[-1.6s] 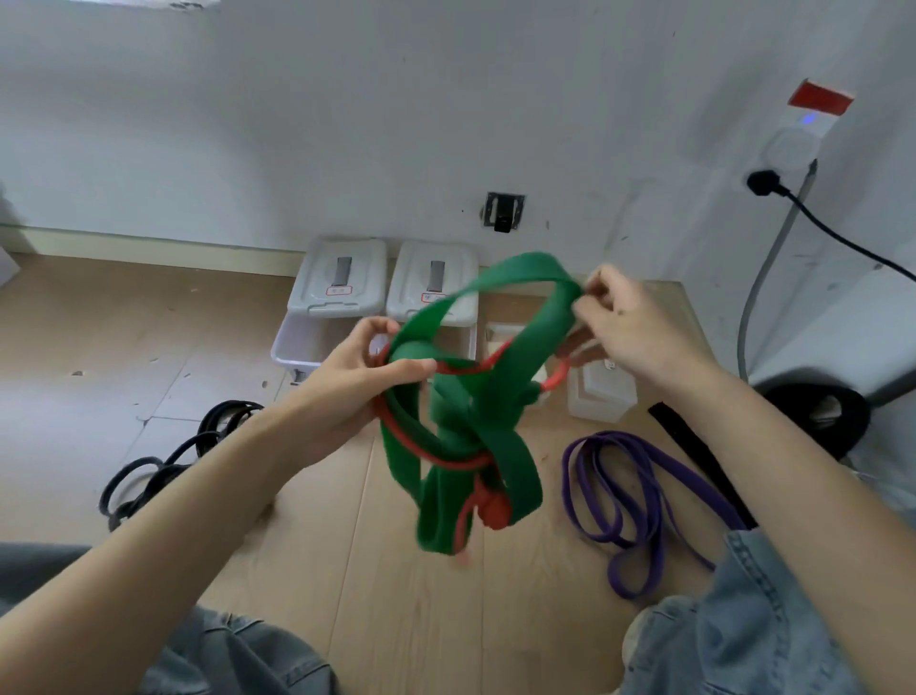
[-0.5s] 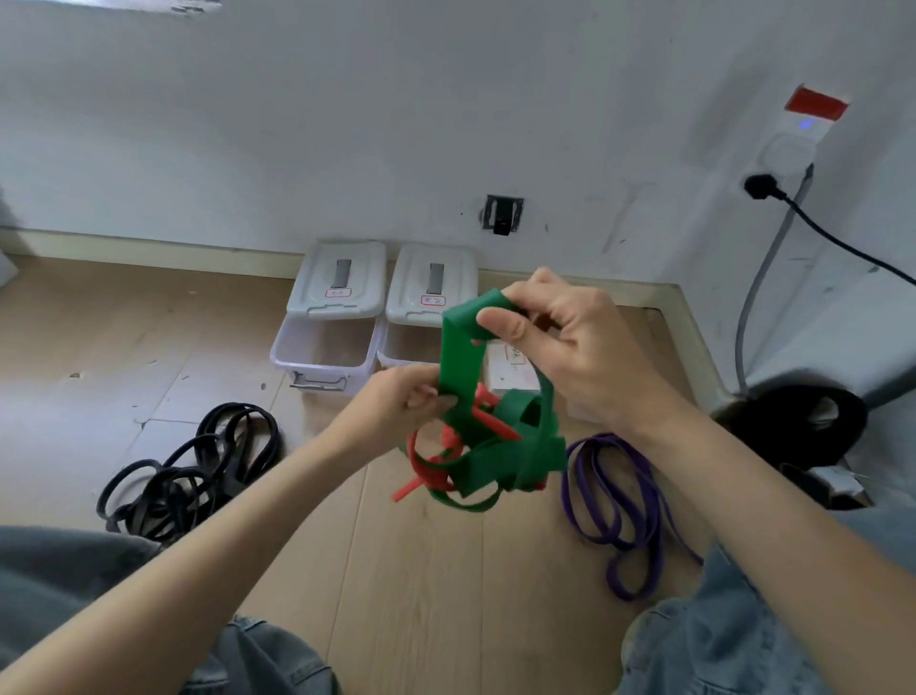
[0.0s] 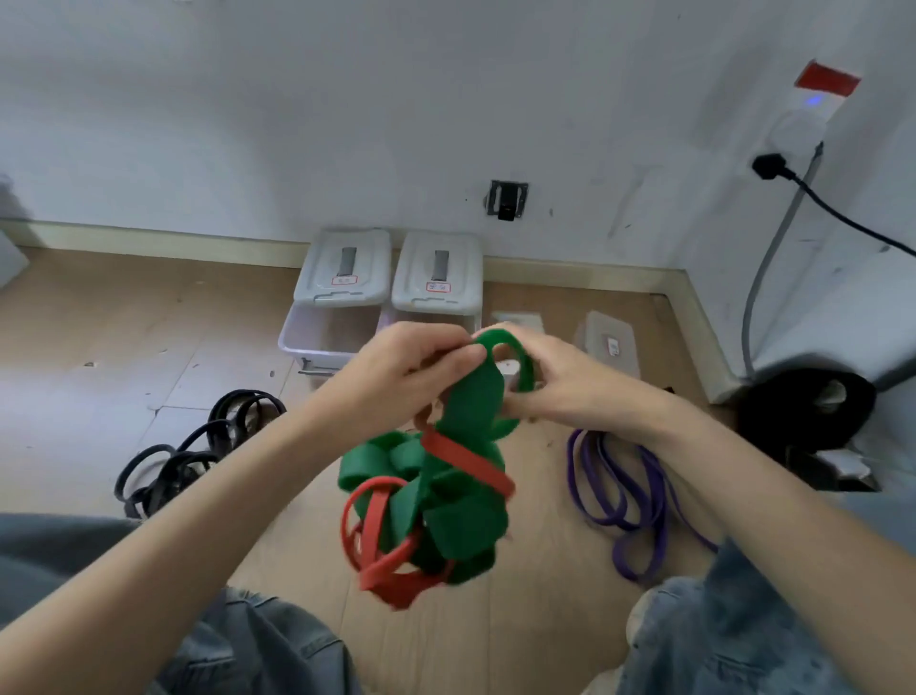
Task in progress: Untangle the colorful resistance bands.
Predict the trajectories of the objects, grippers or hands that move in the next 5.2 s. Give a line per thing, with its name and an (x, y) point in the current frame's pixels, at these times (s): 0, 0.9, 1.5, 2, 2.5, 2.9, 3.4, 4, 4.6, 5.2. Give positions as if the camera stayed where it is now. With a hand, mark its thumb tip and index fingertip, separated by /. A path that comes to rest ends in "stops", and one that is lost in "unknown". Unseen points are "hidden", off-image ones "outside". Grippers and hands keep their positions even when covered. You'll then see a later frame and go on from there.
green resistance band: (451, 459) (452, 359) (433, 370) (465, 365) (502, 391) (406, 399) (456, 398) (473, 416) (477, 360) (417, 374)
red resistance band: (401, 537) (460, 423) (443, 441) (512, 406) (505, 469) (416, 448) (495, 459) (477, 480) (497, 426) (349, 462)
left hand: (478, 345)/(466, 379) (430, 317)/(436, 309) (443, 345)/(445, 318) (394, 456)/(426, 428) (457, 369)/(466, 379) (399, 291)/(406, 312) (372, 374)/(365, 359) (465, 391)/(429, 388) (486, 290)/(465, 237) (485, 277)/(504, 234)
right hand: (470, 405)/(458, 355) (471, 365)/(483, 323) (491, 374)/(501, 359) (515, 315)/(539, 311) (558, 244)/(588, 248) (467, 388)/(468, 357) (533, 324)/(511, 331) (519, 300)/(528, 323) (581, 340)/(579, 368) (433, 430)/(435, 364)

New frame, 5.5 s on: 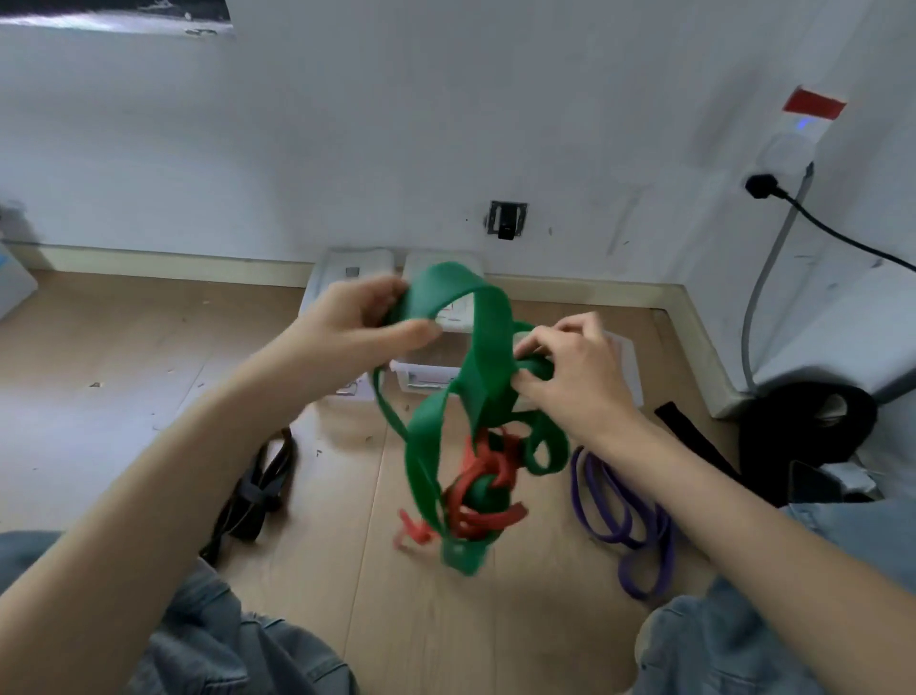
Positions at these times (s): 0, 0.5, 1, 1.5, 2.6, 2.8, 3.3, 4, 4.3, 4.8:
green resistance band: (472, 387) (484, 412) (423, 464) (505, 428) (443, 457) (449, 452) (453, 472) (461, 407) (421, 426) (456, 400)
red resistance band: (479, 490) (513, 464) (489, 529) (501, 482) (524, 404) (523, 389) (470, 450) (501, 433) (486, 474) (484, 517)
left hand: (445, 336)/(447, 326) (484, 404)/(484, 400) (422, 334)/(403, 291) (496, 506)/(482, 392) (360, 360)/(343, 384) (433, 441)/(462, 374) (456, 379)/(458, 328) (459, 455)/(473, 394) (481, 286)/(484, 300) (460, 400)/(451, 419)
right hand: (504, 362)/(513, 351) (519, 328)/(514, 305) (467, 394)/(476, 360) (525, 276)/(536, 288) (525, 355)/(511, 344) (522, 325)/(508, 310) (529, 421)/(501, 361) (529, 298)/(512, 298) (493, 414)/(484, 325) (533, 308)/(529, 301)

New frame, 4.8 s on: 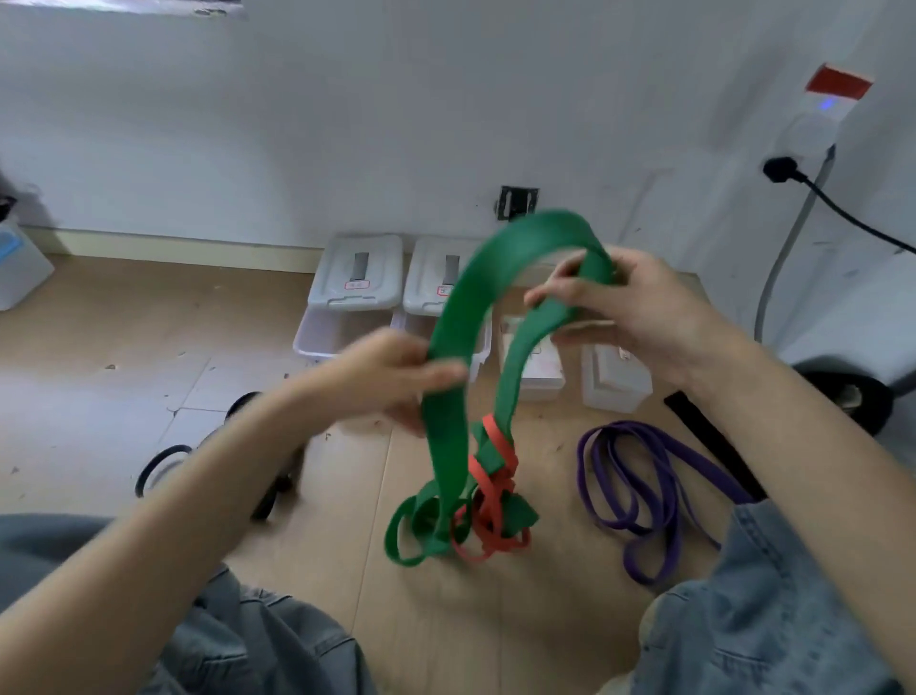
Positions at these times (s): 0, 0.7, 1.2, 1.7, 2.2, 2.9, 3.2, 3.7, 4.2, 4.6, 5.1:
green resistance band: (465, 380) (483, 416) (492, 440) (486, 396) (464, 458) (488, 448) (470, 433) (412, 516) (524, 465) (448, 452) (474, 435)
red resistance band: (492, 494) (488, 535) (479, 553) (440, 484) (442, 381) (487, 383) (469, 371) (404, 421) (509, 377) (440, 386) (479, 347)
left hand: (470, 380)/(460, 398) (483, 423)/(497, 421) (506, 412)/(523, 388) (450, 228)/(483, 236) (441, 292)/(442, 301) (450, 337)/(425, 319) (464, 340)/(411, 334) (417, 270)/(401, 303) (458, 349)/(471, 326) (434, 317)/(455, 329) (342, 264)/(367, 287)
right hand: (544, 288)/(541, 281) (539, 253)/(524, 261) (514, 305)/(498, 306) (466, 384)/(456, 387) (504, 344)/(472, 356) (503, 313)/(514, 298) (534, 277)/(530, 267) (415, 453)/(421, 360) (535, 301)/(516, 331) (493, 323)/(483, 297) (537, 270)/(570, 307)

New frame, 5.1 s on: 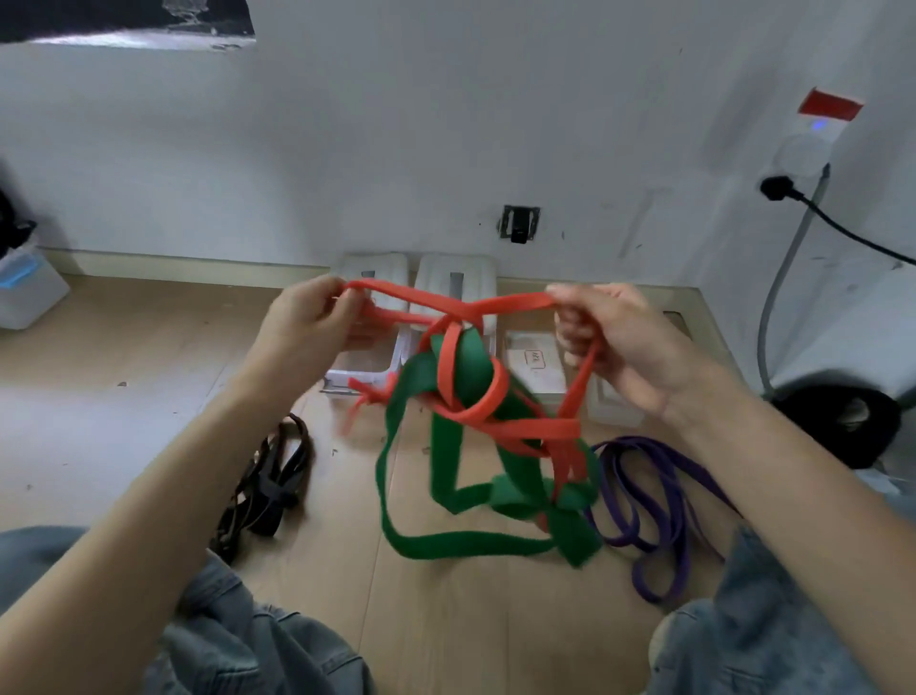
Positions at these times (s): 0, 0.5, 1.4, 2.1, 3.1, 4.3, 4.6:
green resistance band: (479, 451) (540, 469) (445, 410) (507, 433) (519, 432) (499, 405) (451, 427)
red resistance band: (484, 365) (512, 404) (417, 396) (497, 439) (496, 467) (461, 507) (473, 509)
left hand: (351, 286)/(375, 308) (527, 385)/(533, 403) (392, 287)/(404, 311) (502, 410)/(502, 380) (525, 444)/(527, 423) (517, 477)/(510, 458) (474, 368)/(466, 369)
right hand: (539, 291)/(571, 327) (539, 284)/(593, 321) (439, 455)/(453, 413) (500, 320)/(501, 311) (526, 298)/(511, 303) (555, 262)/(530, 267) (537, 295)/(504, 296)

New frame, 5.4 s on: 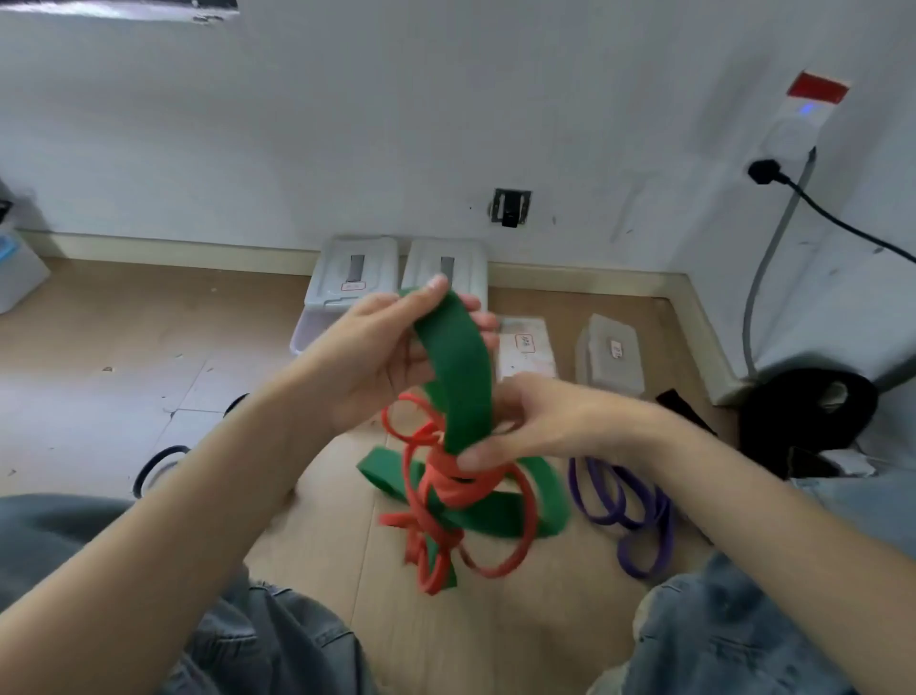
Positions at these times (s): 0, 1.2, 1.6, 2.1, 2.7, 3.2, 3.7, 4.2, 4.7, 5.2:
green resistance band: (461, 423) (447, 439) (478, 414) (449, 489) (442, 459) (419, 497) (417, 446) (409, 465) (470, 417) (443, 415)
red resistance band: (451, 487) (461, 382) (510, 399) (485, 405) (450, 403) (452, 389) (405, 417) (423, 446) (457, 482) (403, 473)
left hand: (447, 287)/(481, 312) (363, 326)/(364, 335) (393, 350)/(392, 302) (468, 382)/(473, 382) (449, 311)/(458, 316) (415, 373)/(410, 352) (437, 286)/(427, 278) (447, 348)/(429, 333) (438, 440)/(438, 408) (458, 298)/(438, 300)
right hand: (452, 440)/(436, 435) (508, 374)/(505, 358) (524, 285)/(519, 306) (553, 244)/(558, 261) (491, 314)/(496, 312) (560, 270)/(573, 258) (453, 359)/(462, 301) (483, 350)/(480, 293) (587, 196)/(603, 208) (458, 386)/(450, 352)

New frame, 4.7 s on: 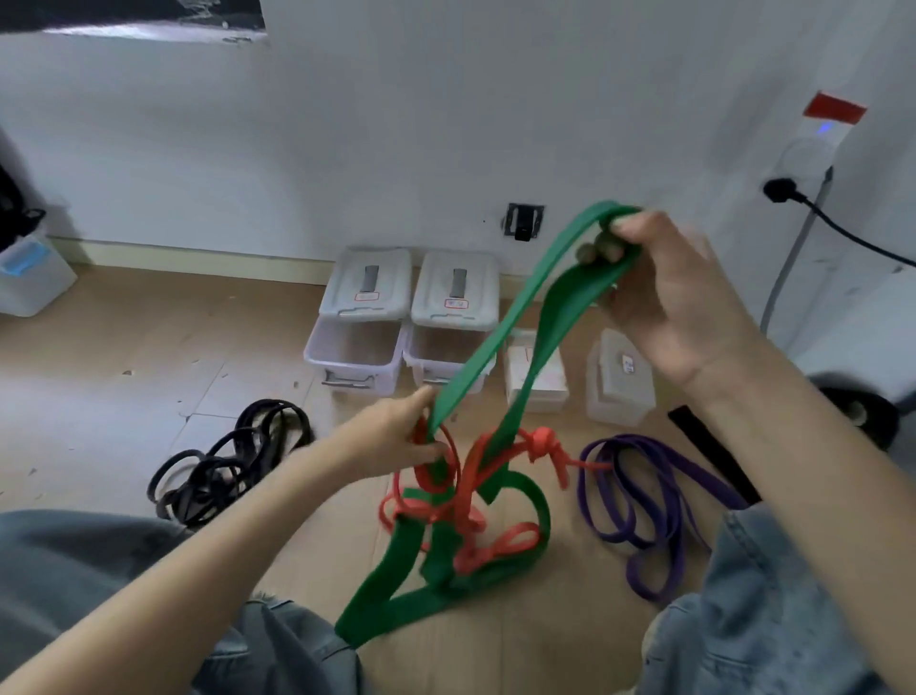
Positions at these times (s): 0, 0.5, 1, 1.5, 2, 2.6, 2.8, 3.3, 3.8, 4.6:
green resistance band: (479, 430) (453, 428) (446, 429) (474, 332) (507, 375) (442, 403) (456, 404) (465, 383) (509, 379) (453, 410)
red resistance band: (465, 494) (413, 485) (433, 563) (441, 499) (451, 495) (426, 550) (442, 532) (421, 537) (461, 541) (410, 542)
left hand: (447, 452)/(447, 420) (470, 313)/(451, 315) (478, 293)/(480, 308) (476, 310)/(480, 318) (505, 422)/(512, 392) (475, 312)/(476, 323) (506, 455)/(511, 423) (478, 269)/(497, 300) (498, 405)/(496, 389) (454, 281)/(468, 293)
right hand: (599, 216)/(614, 228) (469, 399)/(461, 365) (422, 453)/(416, 431) (587, 224)/(549, 226) (535, 269)/(517, 276) (446, 422)/(439, 408) (487, 334)/(468, 316) (430, 466)/(419, 433) (568, 243)/(529, 278) (421, 399)/(416, 377)

